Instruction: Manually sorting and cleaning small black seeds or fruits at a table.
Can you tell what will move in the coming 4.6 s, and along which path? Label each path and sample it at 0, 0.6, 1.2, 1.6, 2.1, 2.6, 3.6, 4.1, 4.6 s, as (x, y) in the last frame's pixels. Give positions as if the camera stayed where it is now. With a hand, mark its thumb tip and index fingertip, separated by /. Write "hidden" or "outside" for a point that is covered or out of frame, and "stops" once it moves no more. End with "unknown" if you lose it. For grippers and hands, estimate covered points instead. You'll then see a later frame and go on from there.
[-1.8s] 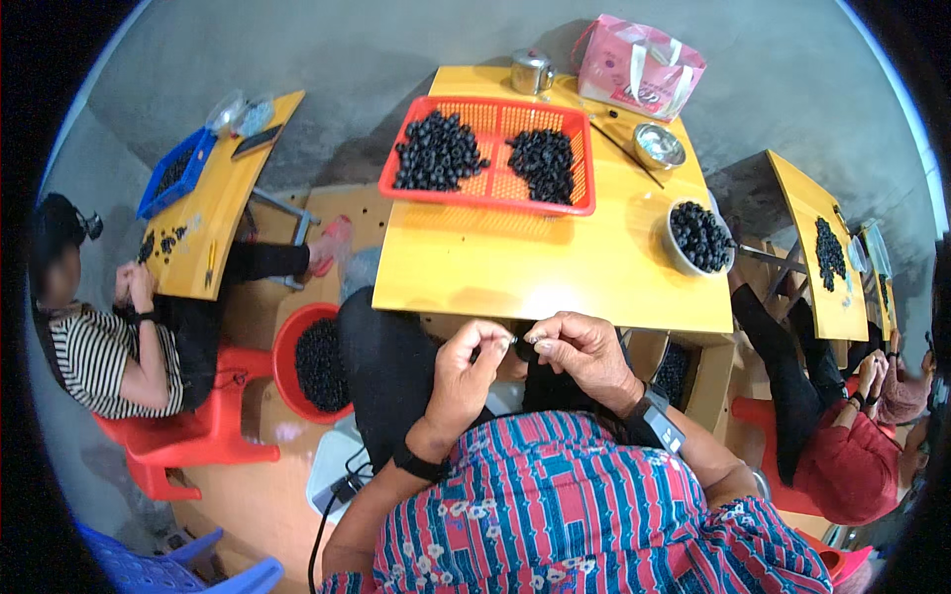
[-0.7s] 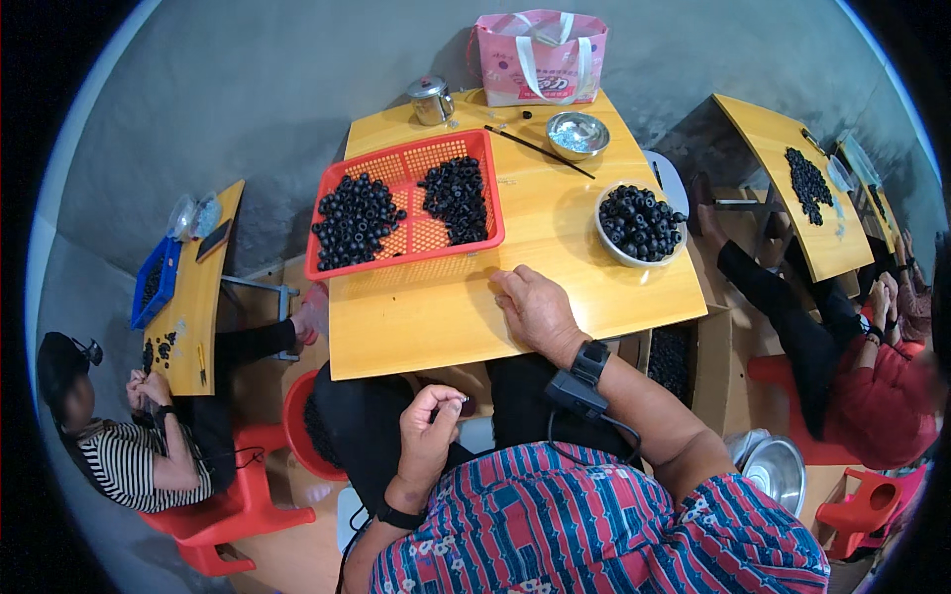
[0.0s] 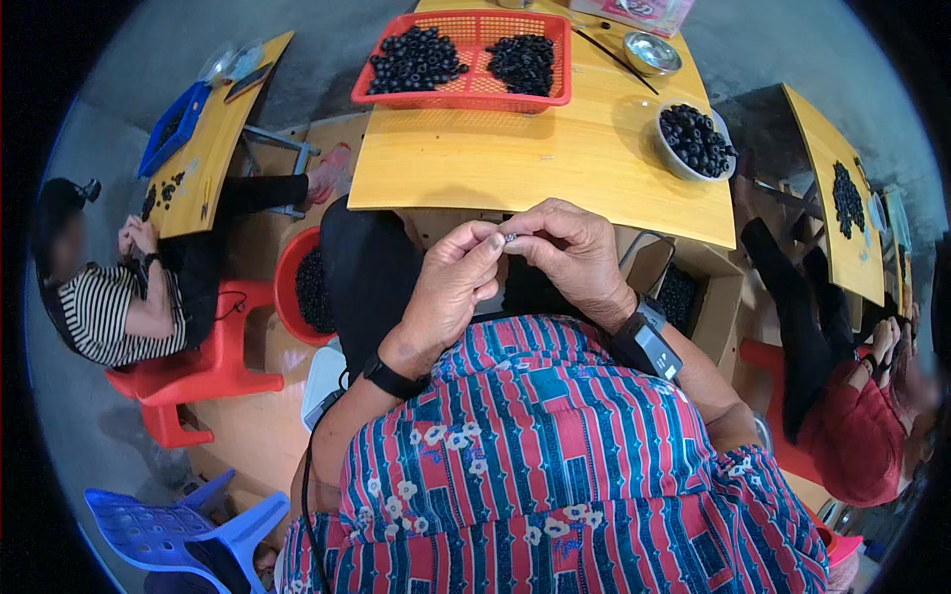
small round black shell piece: hidden (452, 248) (467, 245) (467, 241) (478, 243) (479, 246) (476, 256) stops
tiny metallic insert: (508, 238) (508, 229) (500, 231) (492, 233) (486, 240) hidden hidden hidden hidden
left hand: (491, 235)/(502, 237) (438, 231)/(464, 225) (458, 240)/(478, 222) (457, 241)/(469, 222) (464, 246)/(470, 232) (468, 249)/(474, 233) (474, 260)/(477, 234) (470, 263)/(472, 239) (469, 267)/(471, 248)
right hand: (512, 247)/(506, 230) (511, 234)/(503, 224) (507, 234)/(500, 224) (501, 236)/(493, 224) (495, 245)/(487, 231) (493, 251)/(485, 234) (488, 257)/(481, 250) (508, 155)/(503, 150) (522, 105)/(508, 101)

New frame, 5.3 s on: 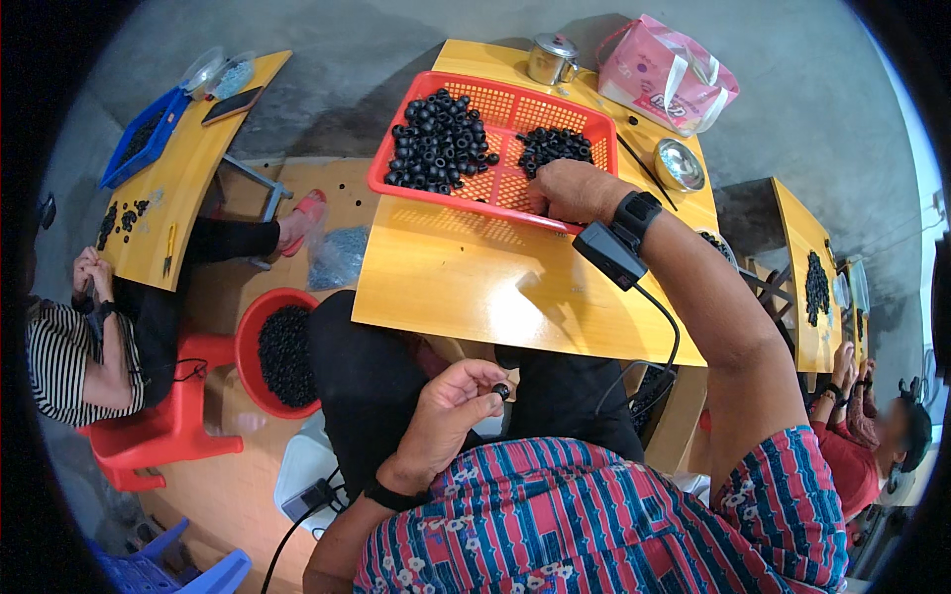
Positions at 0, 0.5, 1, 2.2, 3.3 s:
small black cap piece: hidden hidden (572, 198) (505, 388) (502, 391)
left hand: (498, 397)/(499, 376) (498, 399)/(501, 377) (496, 395)/(500, 372) (479, 400)/(482, 378) (485, 404)/(486, 377)
right hand: (556, 211)/(540, 211) (556, 210)/(547, 208) (575, 216)/(570, 198) (516, 397)/(505, 380) (514, 396)/(505, 381)

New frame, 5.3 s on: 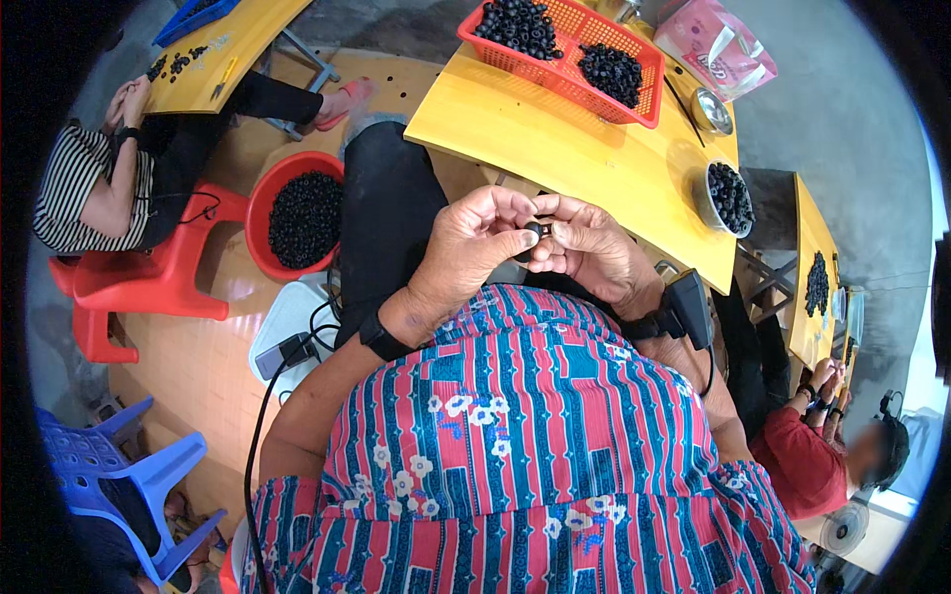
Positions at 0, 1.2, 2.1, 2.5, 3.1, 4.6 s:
right hand: (556, 225)/(531, 211) (557, 228)/(529, 231) (556, 235)/(526, 243) (534, 238)/(518, 247) (527, 242)/(513, 244) (527, 232)/(513, 235)

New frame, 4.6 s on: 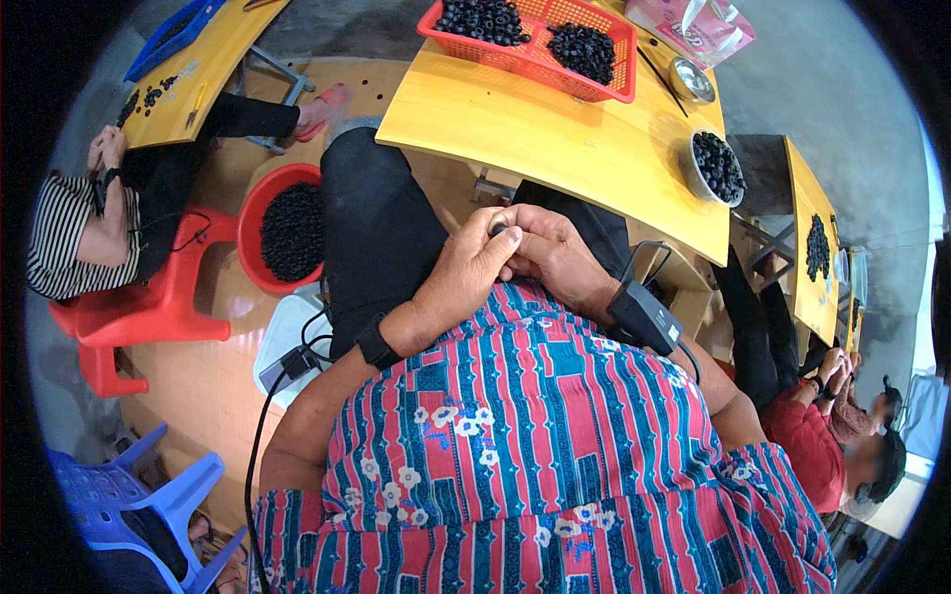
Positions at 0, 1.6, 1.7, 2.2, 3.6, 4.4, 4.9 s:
small round black shell piece: (499, 229) (513, 252) (514, 252) (503, 241) (514, 236) stops
left hand: (516, 233)/(517, 223) (505, 259)/(514, 241) (506, 260)/(515, 241) (523, 244)/(525, 222) (512, 248)/(511, 235) stops
right hand: (506, 231)/(492, 234) (531, 241)/(514, 256) (531, 243)/(512, 255) (510, 246)/(494, 248) (533, 222)/(515, 224) (530, 221)/(513, 222) (533, 224)/(514, 248)

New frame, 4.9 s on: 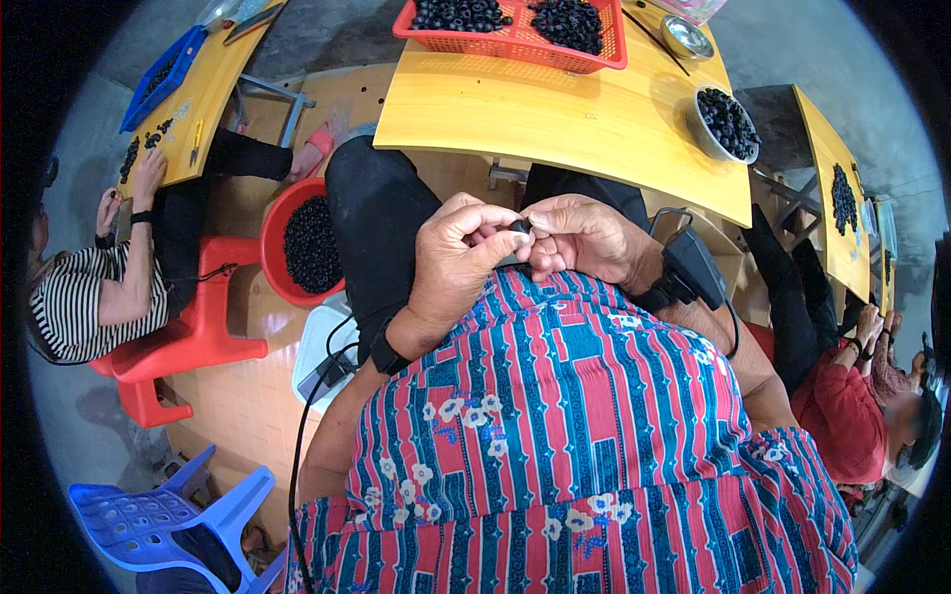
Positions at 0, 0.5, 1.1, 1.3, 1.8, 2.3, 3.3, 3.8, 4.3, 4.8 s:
right hand: (536, 212)/(521, 239) (532, 219)/(520, 239) (519, 235)/(509, 243) (520, 233)/(508, 241) (546, 201)/(533, 220) (543, 204)/(532, 224) (534, 206)/(520, 210) stops

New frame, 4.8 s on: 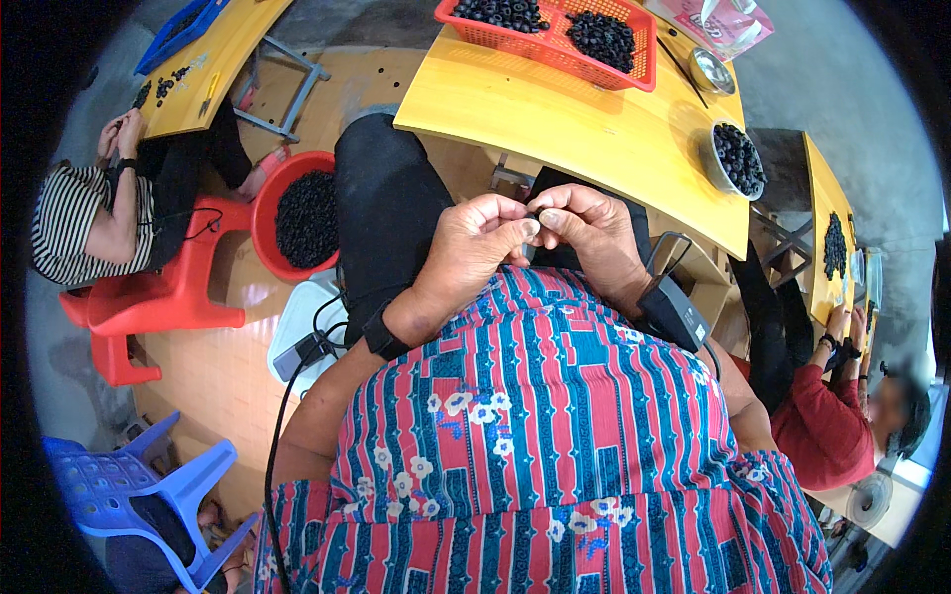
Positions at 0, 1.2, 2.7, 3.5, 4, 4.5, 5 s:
small round black shell piece: (532, 217) (534, 217) hidden hidden (536, 218) (735, 159) (767, 173)
left hand: (529, 224)/(532, 220) (530, 226)/(531, 220) (534, 228)/(539, 208) (532, 231)/(540, 224) (531, 223)/(537, 205) (513, 217)/(524, 200) (497, 192)/(507, 183)
right hand: (544, 214)/(532, 208) (551, 210)/(532, 206) (534, 225)/(519, 237) (529, 233)/(516, 238) (543, 219)/(532, 224) (733, 164)/(733, 159) (761, 174)/(767, 174)

